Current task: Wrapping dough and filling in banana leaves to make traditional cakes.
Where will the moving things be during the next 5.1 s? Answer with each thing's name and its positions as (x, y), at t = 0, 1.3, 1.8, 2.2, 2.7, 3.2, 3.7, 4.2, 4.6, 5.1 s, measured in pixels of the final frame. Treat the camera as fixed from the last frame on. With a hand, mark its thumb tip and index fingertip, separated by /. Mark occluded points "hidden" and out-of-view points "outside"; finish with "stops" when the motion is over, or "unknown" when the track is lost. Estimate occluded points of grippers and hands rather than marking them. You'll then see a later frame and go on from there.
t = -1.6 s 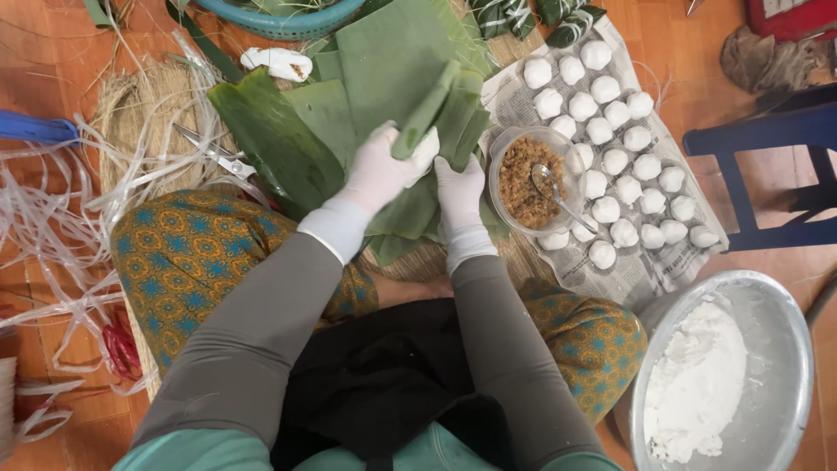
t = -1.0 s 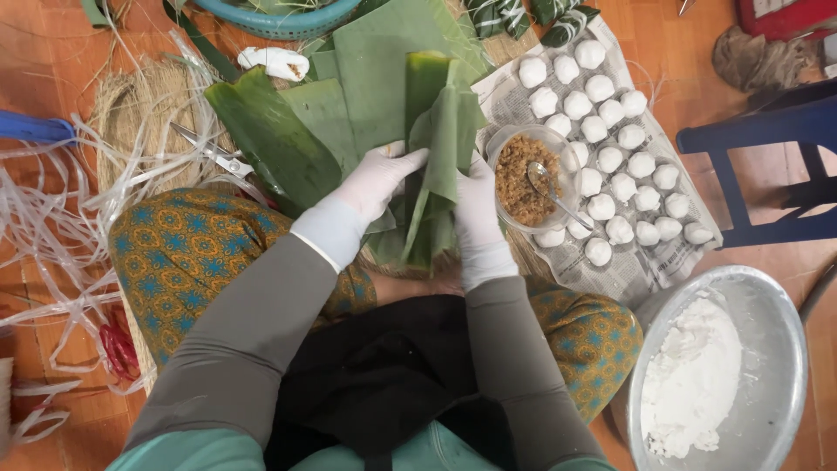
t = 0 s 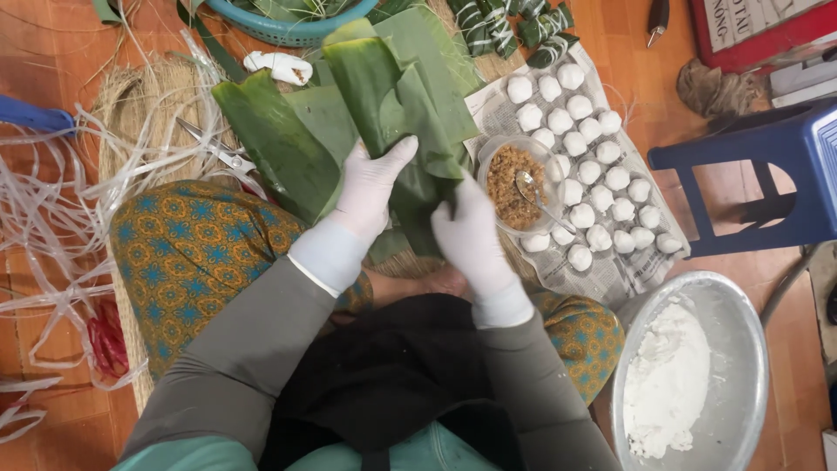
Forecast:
banana leaf cake wrapper: (400, 141) (417, 148) (421, 151) (403, 153) (399, 157) (425, 161) (410, 166) (470, 242) (499, 199) (486, 58)
left hand: (409, 140)/(396, 122) (435, 169)/(433, 144) (440, 176)/(436, 158) (428, 171)/(423, 158) (427, 172)/(422, 160) (447, 188)/(442, 165) (440, 173)/(434, 153) (497, 259)/(493, 241) (532, 199)/(519, 207) (514, 26)/(493, 18)
right hand: (441, 202)/(445, 160) (443, 187)/(455, 173) (448, 173)/(454, 164) (436, 176)/(439, 165) (429, 178)/(426, 158) (425, 208)/(425, 168) (418, 210)/(427, 174) (518, 193)/(467, 159) (697, 127)/(698, 100) (517, 138)/(545, 111)

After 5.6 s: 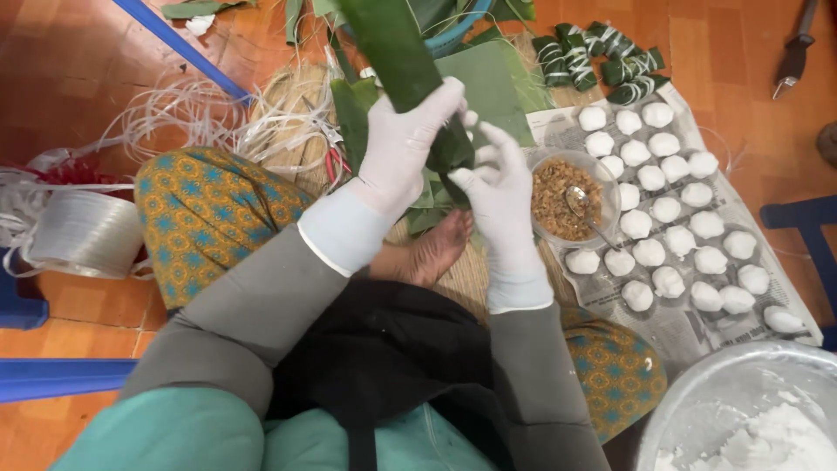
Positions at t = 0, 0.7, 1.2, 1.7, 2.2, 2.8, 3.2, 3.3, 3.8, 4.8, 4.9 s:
banana leaf cake wrapper: (412, 81) (350, 105) (325, 78) (359, 116) (394, 147) (384, 154) (388, 149) (389, 149) (354, 167) (373, 189) (368, 194)
left hand: (455, 88)/(453, 89) (371, 76)/(381, 61) (340, 66)/(334, 31) (392, 137)/(389, 137) (385, 192)/(378, 149) (387, 201)/(405, 169) (398, 207)/(403, 150) (399, 201)/(398, 138) (346, 201)/(341, 146) (364, 165)/(363, 170) (366, 162)/(363, 172)
right hand: (452, 167)/(472, 129) (358, 203)/(352, 187) (375, 175)/(367, 149) (379, 197)/(396, 163) (411, 148)/(386, 120) (402, 146)/(384, 118) (409, 132)/(406, 102) (407, 137)/(411, 96) (375, 174)/(370, 152) (391, 152)/(383, 171) (394, 146)/(384, 168)

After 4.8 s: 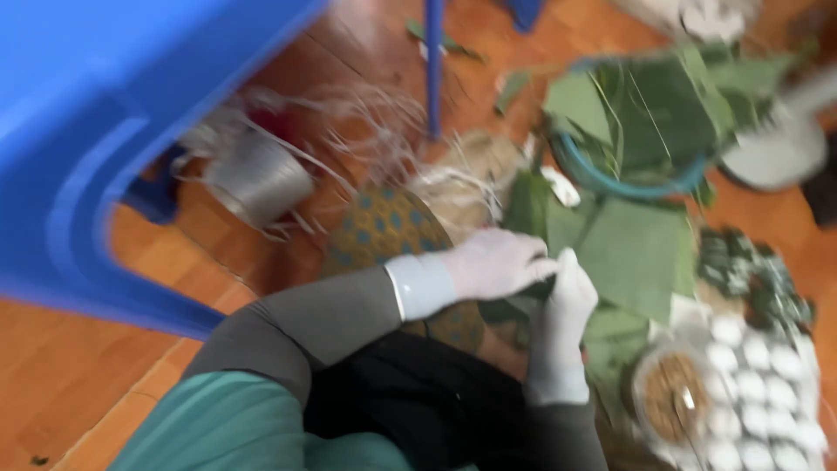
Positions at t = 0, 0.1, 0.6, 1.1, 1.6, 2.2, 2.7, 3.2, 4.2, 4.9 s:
banana leaf cake wrapper: (536, 281) (530, 283) (528, 220) (444, 162) (474, 201) (501, 212) (515, 213) (530, 282) (534, 269) (540, 250)
white plastic tying strip: hidden hidden hidden hidden (520, 185) (547, 242) (572, 250) (582, 277) (525, 268) (538, 247)
left hand: (555, 267)/(537, 261) (555, 264)/(533, 262) (524, 206)/(520, 210) (415, 141)/(442, 143) (472, 156)/(496, 177) (510, 175)/(519, 190) (527, 171)/(539, 192) (561, 270)/(516, 270) (534, 230)/(544, 219) (536, 211)/(544, 211)
right hand: (565, 258)/(546, 267) (571, 255)/(551, 267) (552, 195)/(534, 204) (478, 165)/(464, 167) (575, 166)/(564, 164) (621, 293)/(672, 272) (606, 305)/(591, 295) (633, 253)/(620, 248) (497, 296)/(491, 288) (515, 278)/(515, 272)

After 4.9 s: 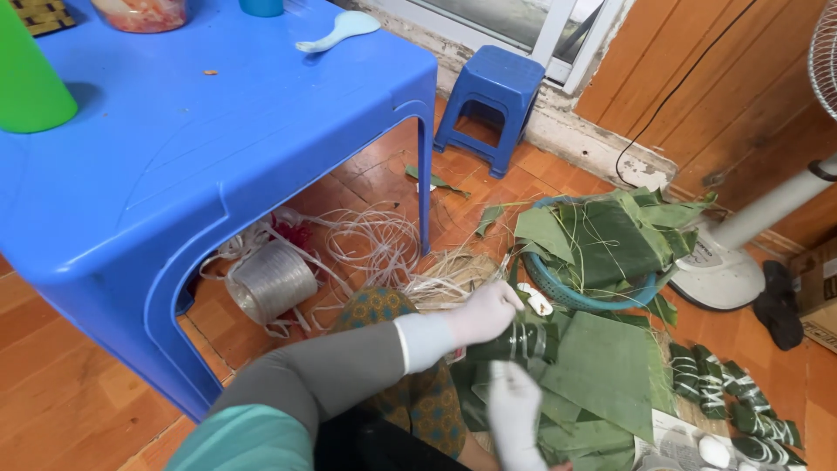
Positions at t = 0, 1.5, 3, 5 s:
banana leaf cake wrapper: (517, 341) (531, 361) (479, 364) (489, 382)
white plastic tying strip: (515, 340) (525, 358) hidden (492, 386)
left hand: (509, 304)/(517, 306) (522, 316)/(512, 321) (507, 348)/(495, 337) (512, 363)/(521, 357)

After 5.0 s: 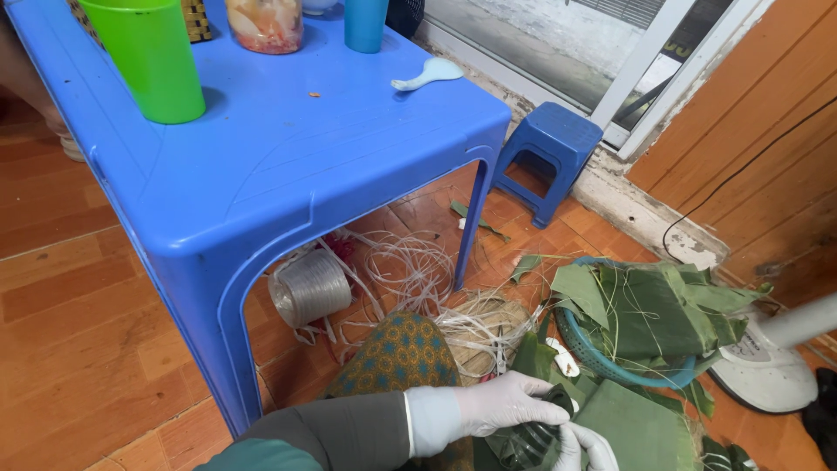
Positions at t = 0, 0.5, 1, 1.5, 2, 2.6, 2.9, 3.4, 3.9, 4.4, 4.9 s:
banana leaf cake wrapper: (534, 432) (532, 436) (537, 437) (523, 425) (517, 432) (516, 428) (522, 428) (518, 433) (509, 441) (504, 436) (504, 443)
white plastic tying strip: (536, 437) (535, 441) (535, 447) (521, 432) (514, 437) (513, 434) (520, 435) (515, 441) (508, 443) stops
left hand: (562, 416)/(570, 412) (559, 417)/(571, 410) (561, 422)/(573, 415) (552, 417)/(557, 409) (545, 422)/(553, 415) (546, 417)/(550, 409) (550, 419)/(558, 409) (549, 419)/(553, 410) (539, 418)/(543, 409) (534, 417)/(536, 410) (538, 424)/(542, 416)

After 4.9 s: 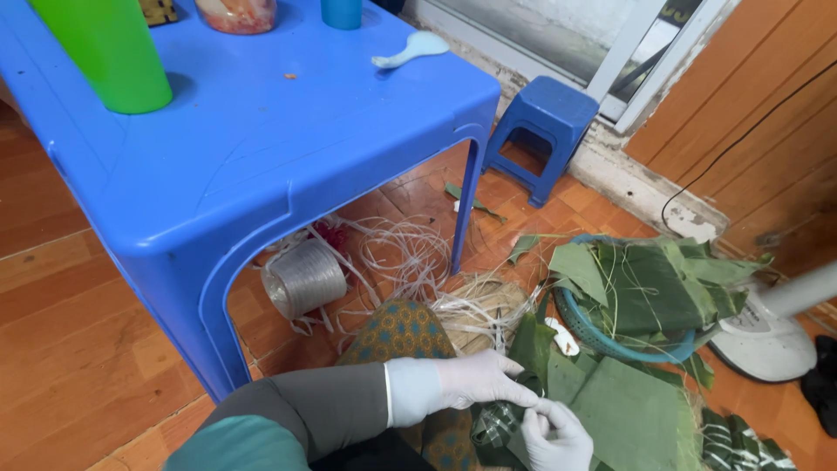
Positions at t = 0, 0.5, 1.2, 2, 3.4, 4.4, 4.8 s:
banana leaf cake wrapper: (500, 419) (504, 417) (527, 416) (518, 411) (532, 419) (551, 414) (548, 431)
white plastic tying strip: (498, 420) (497, 424) (523, 422) (513, 418) (524, 433) (549, 419) (543, 438)
left hand: (534, 399)/(538, 392) (541, 409)/(544, 400) (557, 400)/(558, 385) (557, 409)/(554, 400) (560, 410)/(553, 394) (580, 401)/(586, 391) (575, 427)/(587, 422)
right hand: (529, 410)/(531, 403) (530, 419)/(533, 417) (551, 405)/(562, 397) (543, 413)/(547, 409) (565, 411)/(573, 410) (581, 413)/(589, 409) (565, 452)/(572, 449)

